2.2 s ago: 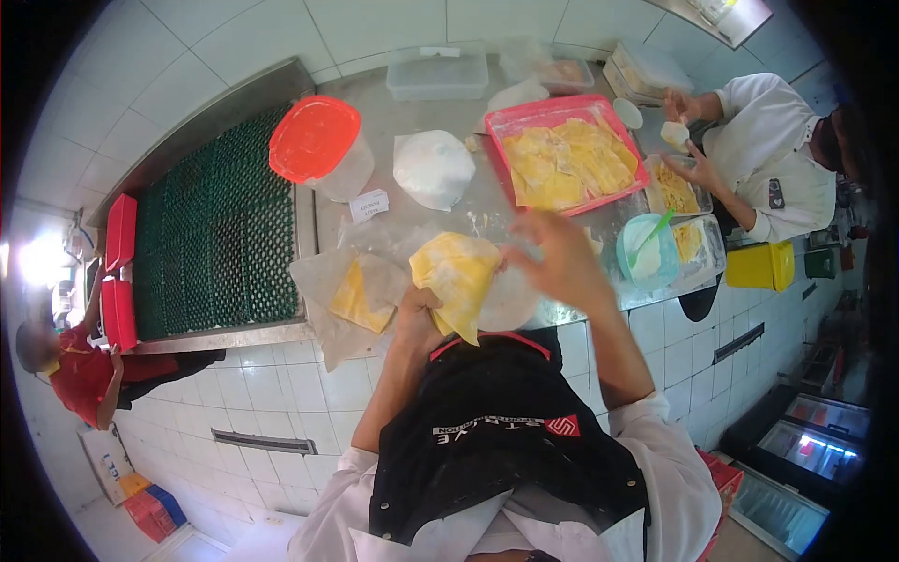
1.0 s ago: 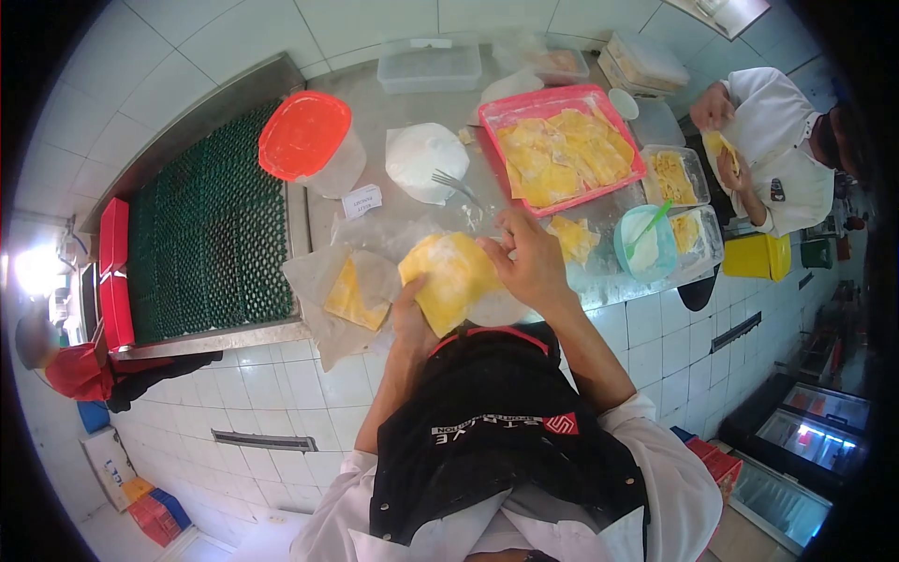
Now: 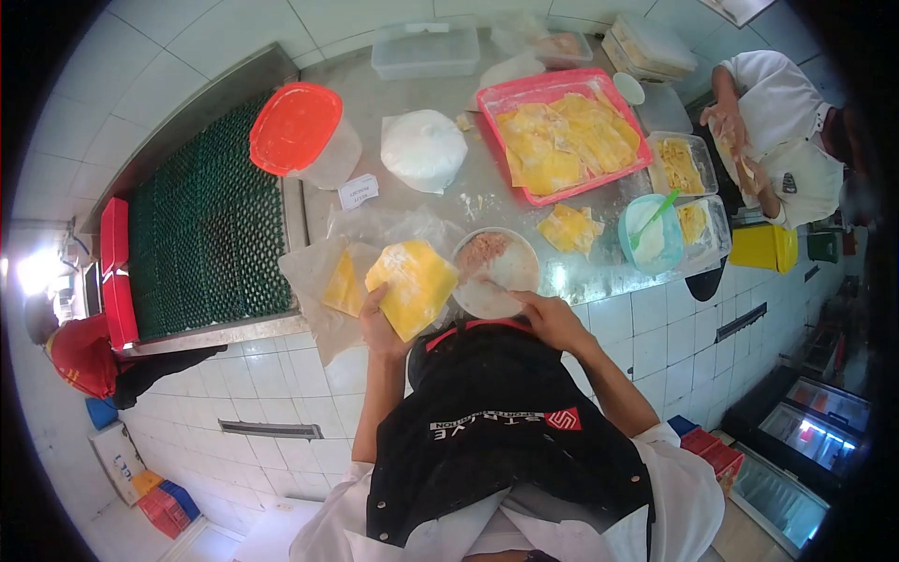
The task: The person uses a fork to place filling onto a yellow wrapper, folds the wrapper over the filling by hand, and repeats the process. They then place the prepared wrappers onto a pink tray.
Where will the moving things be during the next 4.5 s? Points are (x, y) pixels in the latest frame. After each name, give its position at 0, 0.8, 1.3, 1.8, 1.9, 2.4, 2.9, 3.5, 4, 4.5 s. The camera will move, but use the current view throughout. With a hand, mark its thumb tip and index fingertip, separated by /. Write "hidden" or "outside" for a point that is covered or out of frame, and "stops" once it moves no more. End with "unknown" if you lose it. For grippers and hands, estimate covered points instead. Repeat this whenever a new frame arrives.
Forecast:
metal fork: (503, 289) (497, 283) (498, 283) (506, 293) (512, 291) (539, 287) (526, 271) (512, 255) (510, 266) (501, 300)
stack of yellow wrappers: (412, 288) (445, 302) (443, 297) (450, 305) (453, 305) (447, 289) (444, 290) (424, 286) (408, 284) (418, 285)
yellow wrapper: (412, 285) (445, 298) (443, 293) (452, 271) (450, 271) (437, 265) (467, 256) hidden hidden hidden
left hand: (382, 286)/(399, 260) (404, 302)/(436, 268) (413, 308)/(439, 272) (421, 294)/(445, 264) (440, 295)/(448, 265) (452, 278)/(436, 252) (445, 283)/(439, 255) unknown
right hand: (526, 308)/(513, 292) (533, 302)/(520, 284) (541, 295)/(532, 289) (533, 307)/(532, 294) (532, 305)/(533, 291) (555, 306)/(562, 297) (496, 244)/(508, 232) (539, 275)/(532, 261) (531, 289)/(521, 272) (530, 307)/(519, 296)

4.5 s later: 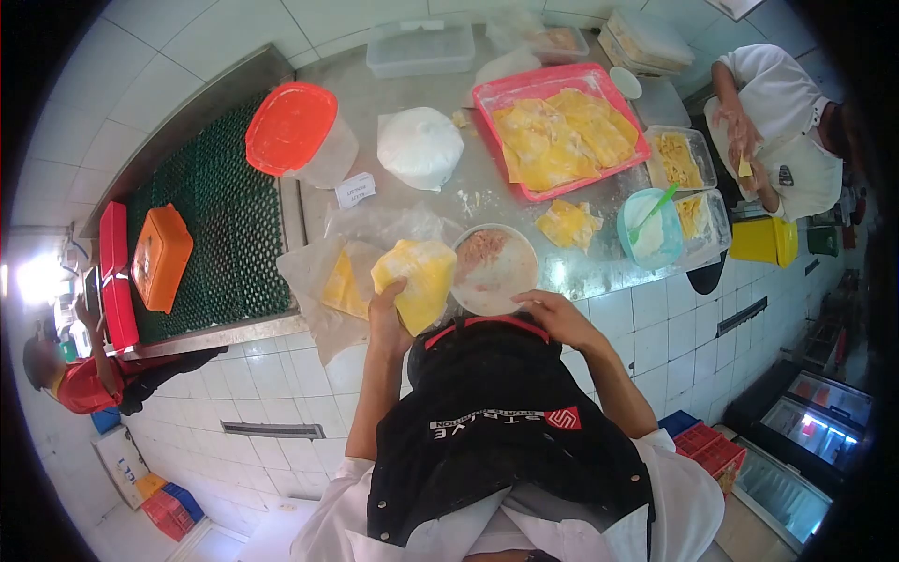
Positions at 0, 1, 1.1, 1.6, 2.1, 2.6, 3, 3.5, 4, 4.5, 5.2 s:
metal fork: (500, 296) (529, 268) (517, 274) (505, 283) (508, 285) (507, 288) (508, 286) (549, 272) hidden hidden (510, 259)
stack of yellow wrappers: (416, 282) (433, 297) (433, 297) (441, 300) (451, 296) (458, 291) (460, 291) (451, 278) (449, 285) (397, 278) (414, 274)
yellow wrapper: (416, 280) (434, 292) (434, 293) (441, 295) (447, 268) (453, 268) (456, 266) (439, 261) (469, 250) hidden hidden
yellow wrapper: hidden hidden hidden hidden hidden hidden hidden hidden hidden (397, 274) (415, 271)
left hand: (402, 280)/(410, 260) (407, 307)/(433, 272) (412, 306)/(432, 270) (409, 313)/(436, 271) (449, 286)/(444, 257) (455, 266)/(454, 255) (467, 271)/(459, 254) (458, 269)/(442, 247) (449, 278)/(444, 254) (393, 278)/(388, 257) (406, 273)/(404, 251)
right hand: (529, 303)/(518, 292) (558, 286)/(548, 280) (551, 290)/(541, 284) (543, 297)/(534, 290) (540, 302)/(531, 287) (538, 306)/(531, 292) (540, 305)/(534, 291) (554, 293)/(563, 292) (498, 242)/(514, 234) (551, 248)/(548, 240) (533, 288)/(523, 262)

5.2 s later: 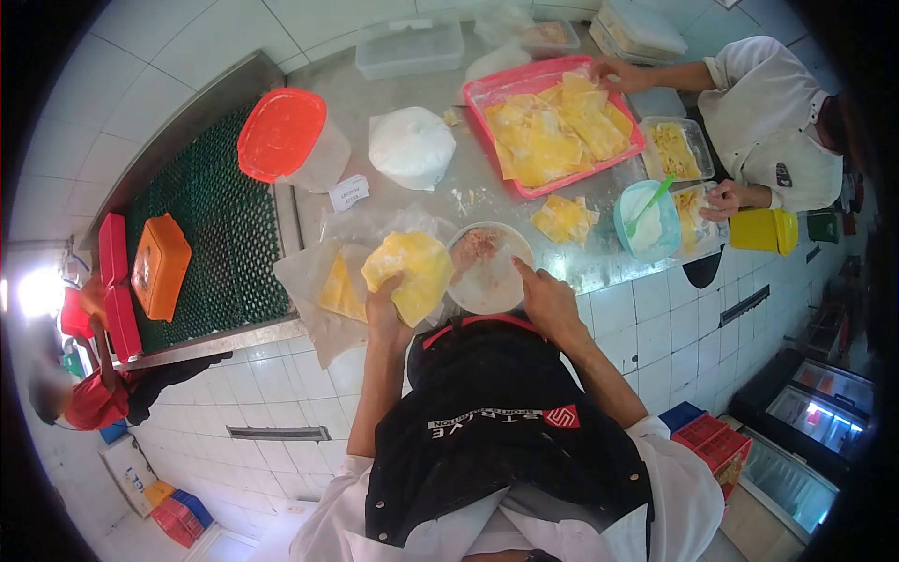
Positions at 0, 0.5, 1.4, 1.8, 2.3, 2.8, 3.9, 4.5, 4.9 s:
metal fork: (506, 257) (497, 284) (512, 271) (497, 282) (503, 283) (505, 287) hidden (499, 274) (494, 279)
stack of yellow wrappers: (409, 275) (410, 277) (435, 293) (438, 296) (443, 300) (450, 293) (420, 276) (409, 272) (411, 276)
yellow wrapper: (409, 273) (409, 275) (434, 291) (437, 293) (440, 272) (438, 266) (571, 130) hidden hidden
left hand: (400, 275)/(398, 253) (395, 275)/(401, 256) (392, 298)/(421, 264) (407, 306)/(432, 270) (411, 297)/(434, 264) (458, 286)/(438, 253) (415, 289)/(406, 252) (405, 290)/(398, 250) (404, 297)/(401, 254)
right hand: (530, 285)/(518, 259) (525, 297)/(511, 282) (544, 290)/(531, 282) (541, 293)/(531, 285) (540, 296)/(534, 289) (531, 302)/(530, 288) (584, 175)/(591, 181) (522, 294)/(512, 276) (516, 293)/(506, 283)

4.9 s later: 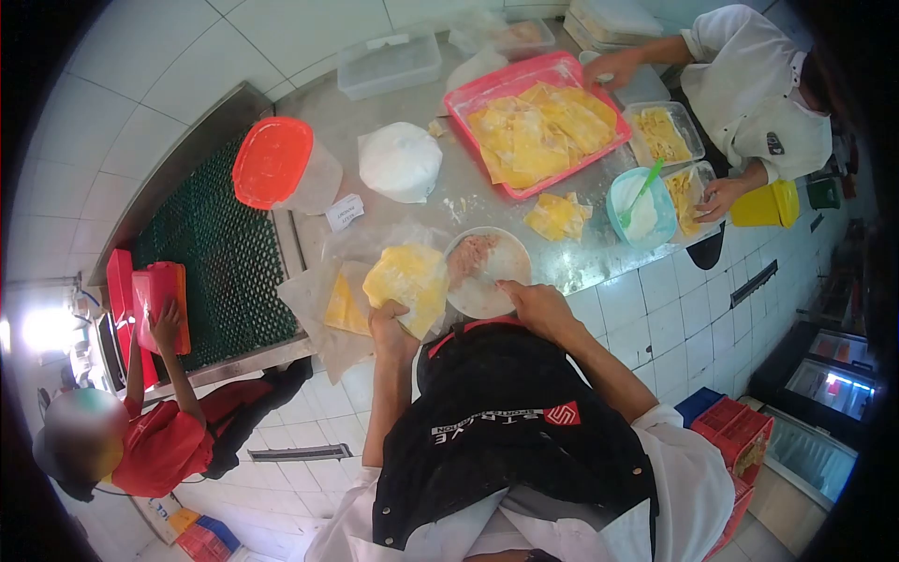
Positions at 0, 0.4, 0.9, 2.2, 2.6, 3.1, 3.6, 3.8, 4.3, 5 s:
metal fork: (492, 282) (501, 275) (498, 280) (492, 280) (490, 287) (491, 281) (497, 300) (494, 283) (509, 282) (492, 284)
stack of yellow wrappers: (409, 287) (417, 288) (446, 302) (419, 299) (430, 305) (392, 299) (402, 300) (419, 304) (429, 305) (440, 306)
yellow wrapper: (409, 282) (417, 285) (446, 298) (418, 295) (429, 301) (392, 296) (402, 297) (418, 300) (429, 302) (440, 302)
left hand: (403, 308)/(397, 266) (403, 307)/(413, 270) (410, 321)/(440, 281) (395, 320)/(415, 282) (397, 324)/(425, 286) (365, 323)/(377, 281) (378, 321)/(393, 281) (387, 322)/(410, 285) (395, 322)/(424, 283) (410, 330)/(438, 286)
right hand: (514, 294)/(504, 286) (534, 289)/(522, 281) (526, 286)/(516, 282) (530, 292)/(515, 282) (530, 298)/(514, 286) (513, 291)/(503, 283) (525, 306)/(513, 301) (529, 295)/(513, 286) (534, 292)/(522, 285) (532, 288)/(528, 283)

